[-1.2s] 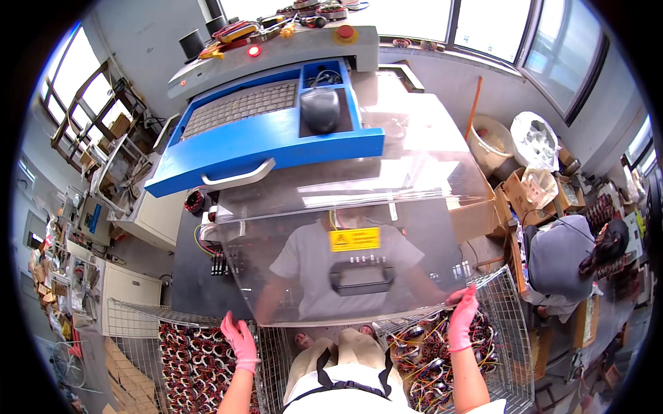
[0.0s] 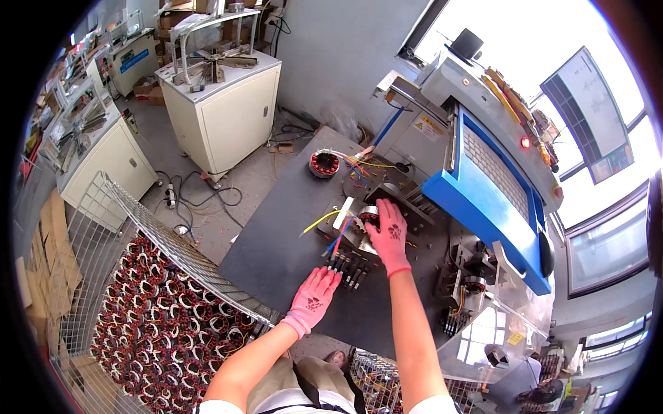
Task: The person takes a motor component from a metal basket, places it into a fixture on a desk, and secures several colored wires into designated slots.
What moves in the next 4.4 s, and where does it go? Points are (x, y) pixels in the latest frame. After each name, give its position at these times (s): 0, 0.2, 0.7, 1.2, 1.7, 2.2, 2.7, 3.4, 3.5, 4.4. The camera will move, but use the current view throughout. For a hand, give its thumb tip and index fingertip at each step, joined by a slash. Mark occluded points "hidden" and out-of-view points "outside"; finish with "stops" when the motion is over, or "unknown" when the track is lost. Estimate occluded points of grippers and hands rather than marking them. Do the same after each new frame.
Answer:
red-wound motor stator with colored wires: (371, 217) (360, 240) (323, 402) outside outside (143, 385) (141, 373) (139, 369) (139, 369) hidden
left hand: (330, 292)/(339, 274) (329, 296)/(326, 273) (290, 400)/(321, 377) outside outside outside outside outside outside (375, 407)/(378, 392)
right hand: (373, 221)/(380, 206) (358, 243)/(365, 226) (338, 355)/(324, 346) outside outside (152, 394)/(150, 390) (148, 380)/(146, 377) (165, 395)/(162, 391) (184, 401)/(182, 397) outside

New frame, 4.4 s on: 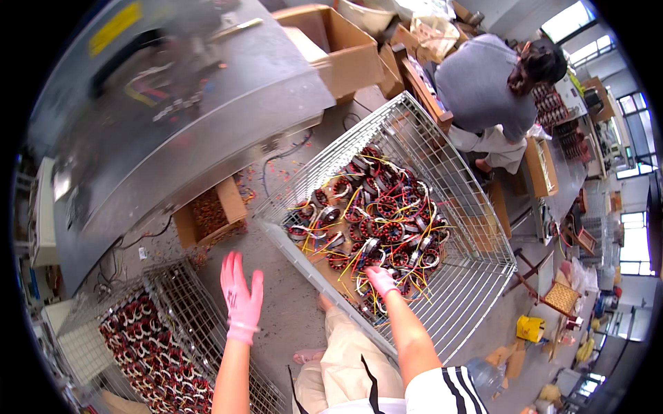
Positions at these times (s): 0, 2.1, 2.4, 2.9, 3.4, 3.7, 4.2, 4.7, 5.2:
red-wound motor stator with colored wires: hidden (150, 378) (110, 333) (80, 258) (62, 202) (65, 161) (64, 153) (74, 150) (66, 152)
left hand: (262, 273)/(240, 252) (111, 362)/(130, 363) (69, 328)/(76, 333) (108, 308)/(109, 301) (47, 242)/(52, 239) (64, 223)/(64, 216) (63, 218)/(62, 208) (102, 233)/(93, 212) (60, 193)/(58, 190)
right hand: (372, 268)/(371, 269) (147, 389)/(148, 350) (91, 335)/(102, 315) (72, 251)/(82, 229) (69, 201)/(72, 180) (73, 162)/(71, 146) (64, 194)/(72, 197) (77, 185)/(82, 181) (70, 184)/(78, 183)

